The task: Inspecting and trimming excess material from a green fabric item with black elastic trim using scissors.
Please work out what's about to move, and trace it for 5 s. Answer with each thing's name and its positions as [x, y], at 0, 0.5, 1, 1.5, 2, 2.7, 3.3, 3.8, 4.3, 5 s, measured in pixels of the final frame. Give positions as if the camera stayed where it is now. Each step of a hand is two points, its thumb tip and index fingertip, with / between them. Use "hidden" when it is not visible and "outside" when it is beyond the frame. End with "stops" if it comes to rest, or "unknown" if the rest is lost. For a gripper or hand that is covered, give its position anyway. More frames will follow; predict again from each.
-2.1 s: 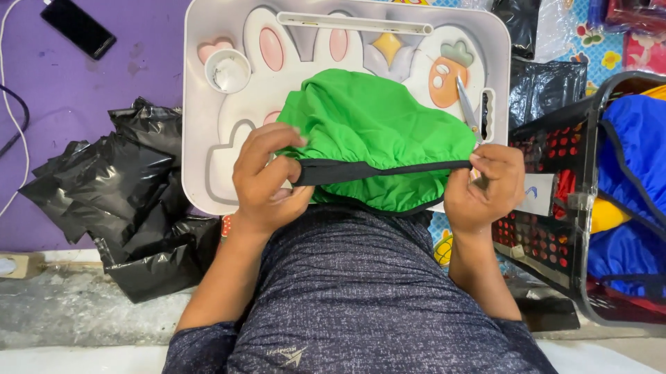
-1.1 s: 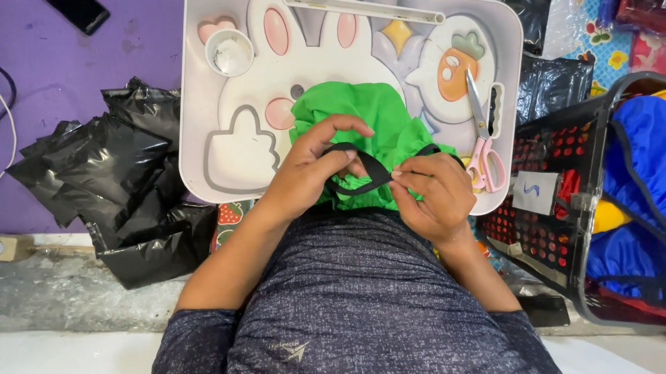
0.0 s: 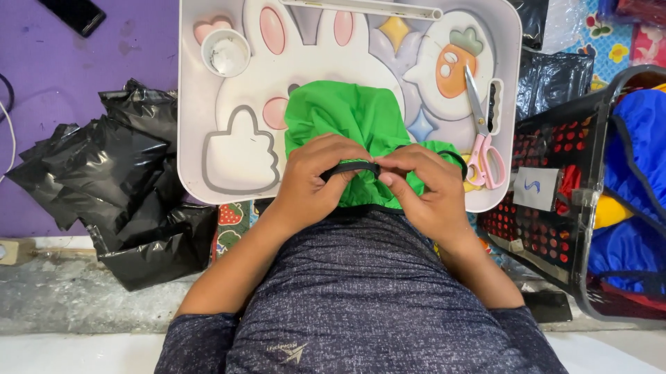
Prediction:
green fabric cover with black elastic trim: [362, 138] [363, 138] [373, 140] [374, 142] [374, 142] [376, 142] [376, 149] [376, 149] [374, 146] [365, 144]
pink-handled scissors: [481, 124] [481, 124] [481, 124] [481, 124] [481, 124] [481, 124] [481, 124] [482, 123] [519, 133] [395, 190]
left hand: [362, 159]/[372, 157] [368, 166]/[371, 164] [370, 160]/[367, 168] [363, 152]/[353, 150] [372, 158]/[370, 145] [373, 155]/[378, 153] [363, 156]/[369, 153] [362, 162]/[358, 151] [362, 165]/[354, 157] [358, 161]/[350, 153]
right hand: [382, 172]/[380, 161] [395, 161]/[392, 163] [393, 161]/[389, 165] [365, 179]/[371, 168] [365, 169]/[371, 162] [396, 148]/[393, 152] [503, 131]/[496, 137] [477, 169]/[493, 154] [521, 183]/[529, 174] [419, 260]/[407, 221]

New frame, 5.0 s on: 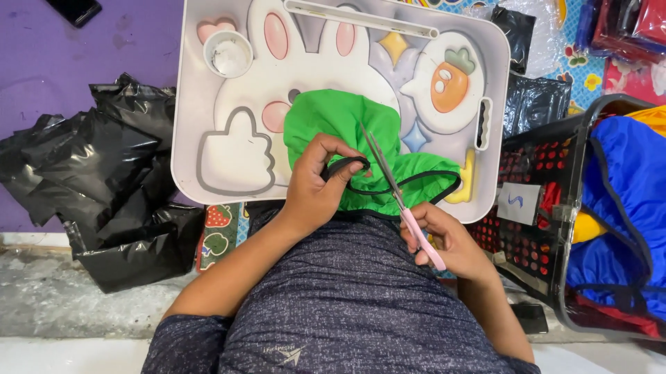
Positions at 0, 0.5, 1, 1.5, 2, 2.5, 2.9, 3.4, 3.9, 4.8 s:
pink-handled scissors: [398, 194] [394, 199] [403, 194] [396, 205] [400, 197] [391, 202] [453, 136] [463, 132] [479, 130] [479, 130]
left hand: [362, 164]/[354, 156] [357, 160]/[350, 153] [357, 162]/[351, 156] [361, 168]/[351, 159] [360, 169]/[350, 162] [356, 163]/[346, 154] [342, 163]/[341, 147] [351, 166]/[354, 158] [370, 173]/[375, 170] [338, 178]/[336, 178]
right hand: [414, 265]/[402, 227] [408, 260]/[409, 233] [413, 253]/[414, 232] [418, 263]/[414, 237] [419, 251]/[418, 231] [408, 264]/[407, 240] [455, 185]/[459, 173] [467, 175]/[476, 163] [375, 205]/[402, 175] [433, 156]/[430, 161]

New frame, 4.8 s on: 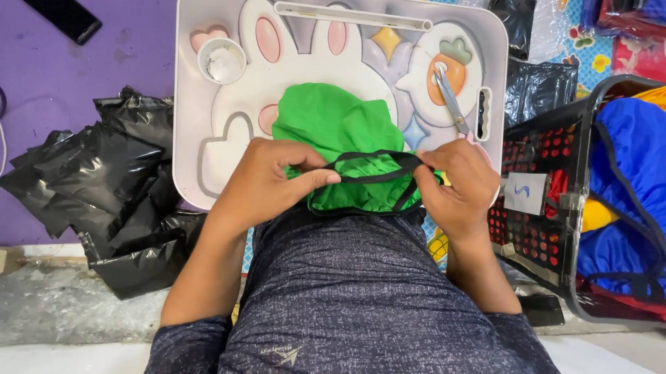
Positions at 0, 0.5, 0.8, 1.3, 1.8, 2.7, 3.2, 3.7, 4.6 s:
green fabric cover with black elastic trim: [352, 143] [361, 142] [370, 141] [354, 141] [354, 139] [340, 116] [351, 137] [342, 151] [323, 142]
left hand: [326, 176]/[324, 176] [342, 157]/[347, 155] [345, 175]/[346, 130] [307, 138]/[308, 131] [286, 112]/[293, 111] [167, 64]/[131, 99] [229, 155]/[225, 142] [161, 91]/[171, 114] [340, 167]/[349, 185]
right hand: [422, 149]/[419, 153] [436, 150]/[435, 137] [448, 148]/[454, 148] [432, 146]/[435, 138] [420, 157]/[419, 161] [499, 151]/[511, 166] [477, 139]/[484, 129] [496, 146]/[491, 146] [416, 148]/[423, 150]

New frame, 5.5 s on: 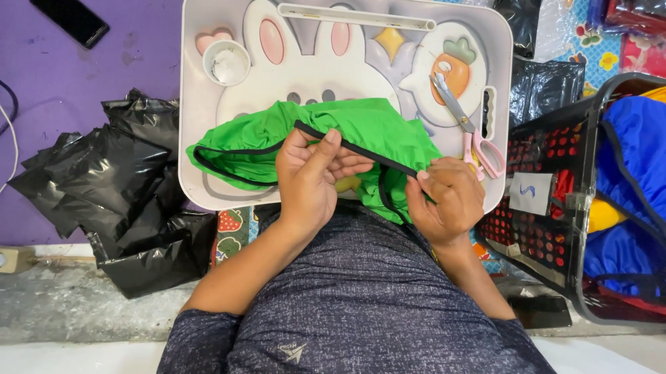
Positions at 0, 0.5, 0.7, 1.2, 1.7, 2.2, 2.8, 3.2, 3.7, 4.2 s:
green fabric cover with black elastic trim: [338, 140] [316, 134] [314, 137] [312, 137] [330, 144] [332, 138] [344, 131] [326, 123] [337, 126] [327, 93]
left hand: [330, 134]/[328, 142] [324, 129]/[319, 139] [349, 144]/[340, 153] [334, 147]/[327, 159] [298, 138]/[307, 144] [313, 130]/[323, 132] [246, 93]/[271, 87] [262, 89]/[292, 90] [308, 115]/[334, 111] [220, 32]/[239, 6]
right hand: [408, 170]/[420, 177] [399, 162]/[421, 148] [374, 166]/[385, 162] [377, 165]/[380, 155] [452, 148]/[454, 142] [387, 168]/[416, 133] [489, 139]/[493, 140] [417, 155]/[443, 125] [427, 142]/[419, 152] [456, 159]/[465, 164]

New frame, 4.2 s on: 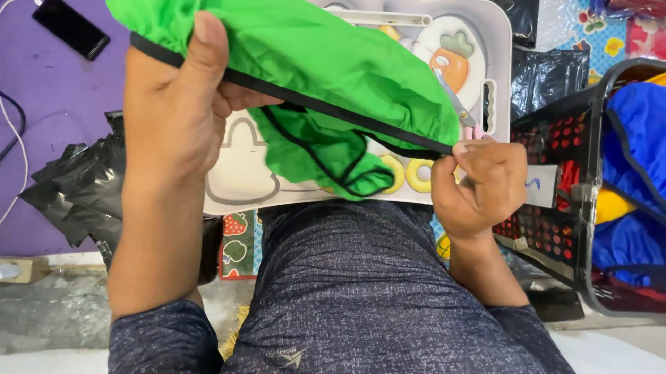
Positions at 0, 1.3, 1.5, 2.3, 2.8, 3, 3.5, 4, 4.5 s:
green fabric cover with black elastic trim: [317, 88] [303, 115] [310, 114] [308, 112] [307, 107] [307, 107] [320, 123] [325, 123] [326, 126]
left hand: [205, 29]/[227, 3] [327, 122]/[349, 126] [357, 181]/[353, 167] [356, 140]/[339, 163] [366, 164]/[365, 158] [362, 161]/[376, 155] [288, 120]/[294, 141] [289, 123]/[274, 138] [279, 115]/[285, 110]
right hand: [451, 152]/[459, 157] [396, 157]/[390, 152] [406, 158]/[397, 157] [418, 162]/[410, 163] [389, 169]/[402, 146] [389, 158]/[388, 156] [437, 165]/[432, 178] [445, 167]/[444, 180] [422, 169]/[415, 179]

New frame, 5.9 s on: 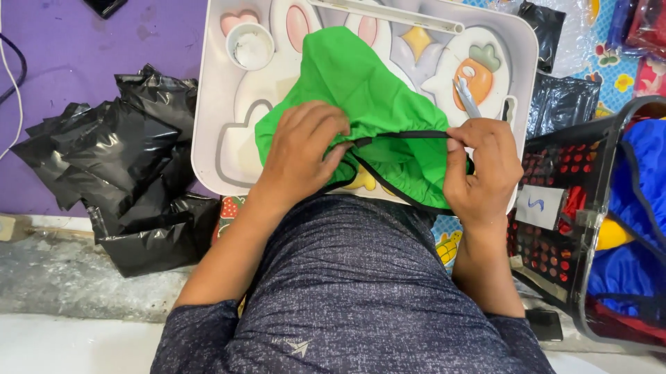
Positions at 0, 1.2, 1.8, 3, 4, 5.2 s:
green fabric cover with black elastic trim: [359, 116] [373, 117] [368, 143] [373, 143] [376, 136] [389, 135]
left hand: [353, 144]/[347, 128] [365, 153]/[356, 157] [368, 153]/[385, 142] [368, 154]/[380, 141] [382, 161]/[389, 166] [391, 142]/[385, 136]
right hand: [457, 132]/[447, 131] [387, 150]/[396, 148] [418, 152]/[411, 155] [394, 153]/[401, 152] [403, 166]/[401, 170] [399, 156]/[413, 152]

